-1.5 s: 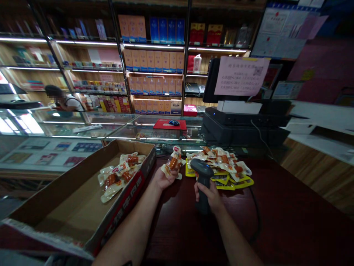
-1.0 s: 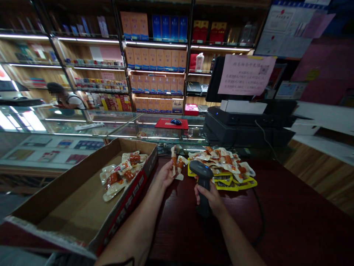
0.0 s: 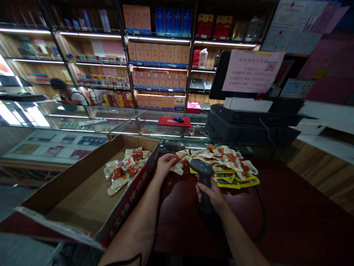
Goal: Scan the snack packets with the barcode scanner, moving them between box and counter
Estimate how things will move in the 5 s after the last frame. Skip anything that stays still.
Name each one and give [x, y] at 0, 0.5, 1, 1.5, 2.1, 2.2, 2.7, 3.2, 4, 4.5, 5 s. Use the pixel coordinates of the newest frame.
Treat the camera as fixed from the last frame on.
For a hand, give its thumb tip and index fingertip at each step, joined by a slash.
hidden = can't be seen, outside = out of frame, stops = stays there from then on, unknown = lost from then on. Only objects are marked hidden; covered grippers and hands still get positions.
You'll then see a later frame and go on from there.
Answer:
white and orange snack packet: [173, 160] [172, 169] [171, 166] [173, 164] [171, 158] [169, 158] [168, 158] [168, 158] [130, 145] [113, 158] [113, 158]
left hand: [178, 159]/[176, 157] [174, 163]/[173, 160] [178, 172]/[173, 170] [175, 162]/[177, 160] [179, 161]/[174, 158] [178, 161]/[174, 158] [178, 164]/[173, 158] [179, 163]/[174, 160] [140, 142]/[135, 138] [169, 147]/[169, 147] [182, 165]/[178, 160]
right hand: [198, 183]/[197, 176] [198, 182]/[197, 177] [198, 182]/[197, 177] [198, 183]/[196, 177] [196, 184]/[195, 178] [195, 185]/[194, 179] [194, 185]/[193, 181] [194, 185]/[194, 181] [193, 179]/[194, 175] [197, 175]/[200, 177] [200, 176]/[200, 173]

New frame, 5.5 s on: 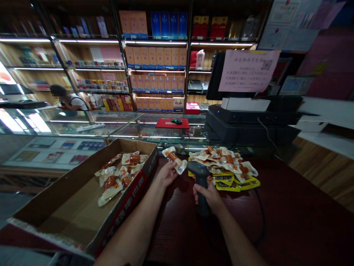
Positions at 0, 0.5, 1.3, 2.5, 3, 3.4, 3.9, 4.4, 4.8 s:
black barcode scanner: [201, 183] [199, 185] [198, 186] [198, 182] [214, 178] [213, 178] [211, 179] [205, 182] [196, 188]
white and orange snack packet: [173, 158] [167, 160] [168, 161] [113, 197] stops
white and orange snack packet: hidden hidden hidden hidden hidden [196, 159] [188, 163] [168, 162] [165, 164]
left hand: [177, 161]/[176, 160] [176, 161]/[171, 157] [176, 163]/[171, 158] [175, 154]/[174, 154] [196, 149]/[196, 157] [197, 154]/[193, 153] [186, 163]/[186, 167] [179, 165]/[177, 163] [177, 164]/[175, 163]
right hand: [194, 183]/[194, 179] [191, 185]/[193, 181] [190, 185]/[191, 181] [190, 182]/[191, 178] [207, 176]/[208, 172] [205, 176]/[206, 177] [203, 177]/[204, 177] [197, 181]/[198, 178] [188, 187]/[189, 183]

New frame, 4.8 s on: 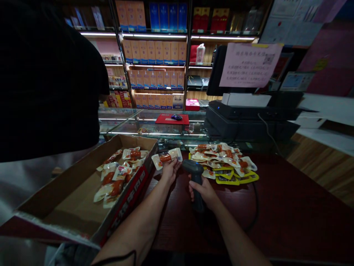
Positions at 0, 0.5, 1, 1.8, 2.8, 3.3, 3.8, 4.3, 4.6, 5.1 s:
black barcode scanner: [196, 182] [197, 182] [195, 178] [192, 176] [213, 174] [206, 176] [202, 180] stops
white and orange snack packet: [166, 159] [167, 159] [158, 153] [114, 173] stops
white and orange snack packet: hidden hidden hidden hidden [202, 149] [177, 157] [175, 159] [175, 158] [174, 158] [143, 149]
left hand: [178, 159]/[176, 158] [179, 160]/[177, 158] [170, 149]/[166, 148] [152, 142]/[151, 142] [205, 152]/[202, 147] [179, 162]/[177, 156] [177, 164]/[176, 159] [176, 163]/[176, 159] [177, 163]/[176, 158] [144, 146]/[152, 145]
right hand: [189, 181]/[190, 177] [190, 181]/[191, 178] [187, 180]/[187, 174] [184, 179]/[188, 177] [206, 174]/[204, 174] [199, 174]/[199, 171] [194, 178]/[196, 176] [193, 178]/[195, 176] [194, 177]/[195, 174] [195, 177]/[195, 173]

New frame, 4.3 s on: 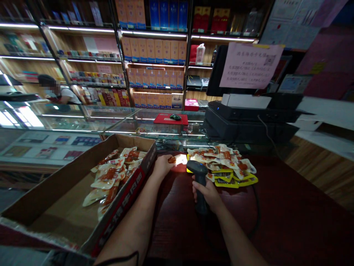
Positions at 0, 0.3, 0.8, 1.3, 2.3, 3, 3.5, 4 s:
black barcode scanner: [200, 183] [201, 182] [201, 181] [202, 179] [226, 180] [202, 186] [202, 186] [192, 181]
white and orange snack packet: [173, 160] [172, 159] [140, 150] [131, 158] hidden hidden hidden hidden
white and orange snack packet: hidden hidden hidden hidden [204, 149] [171, 158] [172, 159] [162, 148]
left hand: [174, 165]/[174, 160] [175, 165]/[174, 160] [142, 147]/[150, 145] [158, 145]/[157, 144] [204, 148]/[199, 149] [165, 154]/[162, 155] [166, 155]/[163, 156] [152, 149]/[153, 150]
right hand: [192, 181]/[194, 178] [193, 180]/[194, 176] [193, 180]/[194, 175] [194, 178]/[196, 174] [218, 178]/[219, 179] [195, 186]/[195, 180] [194, 187]/[194, 181] [185, 184]/[185, 175]

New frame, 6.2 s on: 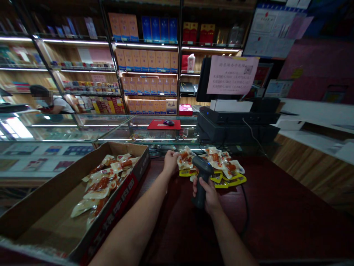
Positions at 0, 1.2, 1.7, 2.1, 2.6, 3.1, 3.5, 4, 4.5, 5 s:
black barcode scanner: [203, 178] [193, 186] [191, 185] [179, 183] [166, 187] [195, 176] [204, 175] [194, 181] [192, 183] [189, 183]
white and orange snack packet: [184, 157] [163, 163] [162, 162] [139, 149] [114, 164] hidden hidden hidden hidden hidden
white and orange snack packet: hidden hidden hidden hidden hidden hidden [187, 159] [163, 162] stops
left hand: [178, 154]/[175, 155] [153, 160]/[153, 161] [152, 159]/[152, 161] [130, 156]/[131, 156] [103, 161]/[105, 158] [180, 161]/[175, 168] [186, 163]/[181, 164] [152, 159]/[151, 162] [152, 158]/[151, 161] [153, 158]/[153, 159]
right hand: [199, 177]/[198, 177] [185, 184]/[187, 182] [183, 184]/[184, 180] [171, 186]/[172, 182] [156, 195]/[162, 190] [187, 177]/[188, 182] [197, 174]/[198, 174] [187, 180]/[188, 176] [184, 182]/[186, 180] [182, 183]/[183, 179]

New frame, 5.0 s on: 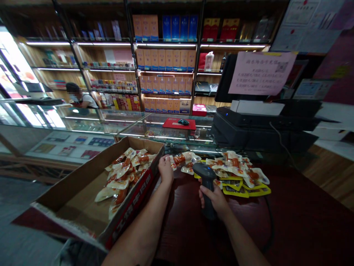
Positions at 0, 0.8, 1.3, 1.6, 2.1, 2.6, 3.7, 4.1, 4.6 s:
black barcode scanner: [207, 186] [180, 185] [200, 182] [213, 182] [213, 180] [209, 181] [209, 182] [200, 182] [195, 184]
white and orange snack packet: [179, 159] [129, 160] hidden hidden hidden hidden hidden hidden hidden
white and orange snack packet: [191, 166] [191, 166] [191, 166] [192, 164] [186, 159] [180, 157] [179, 152] [144, 144] [131, 159]
left hand: [169, 156]/[169, 156] [112, 163]/[124, 153] [174, 152]/[175, 153] [191, 163]/[184, 166] [186, 164]/[182, 161] [177, 157]/[173, 156] [175, 153]/[172, 153] [144, 146]/[143, 150] [130, 148]/[130, 148]
right hand: [200, 185]/[200, 181] [172, 191]/[176, 184] [191, 182]/[193, 185] [206, 178]/[206, 176] [206, 177]/[207, 177] [202, 180]/[203, 178] [200, 180]/[203, 182] [192, 183]/[192, 178] [187, 187]/[188, 181]

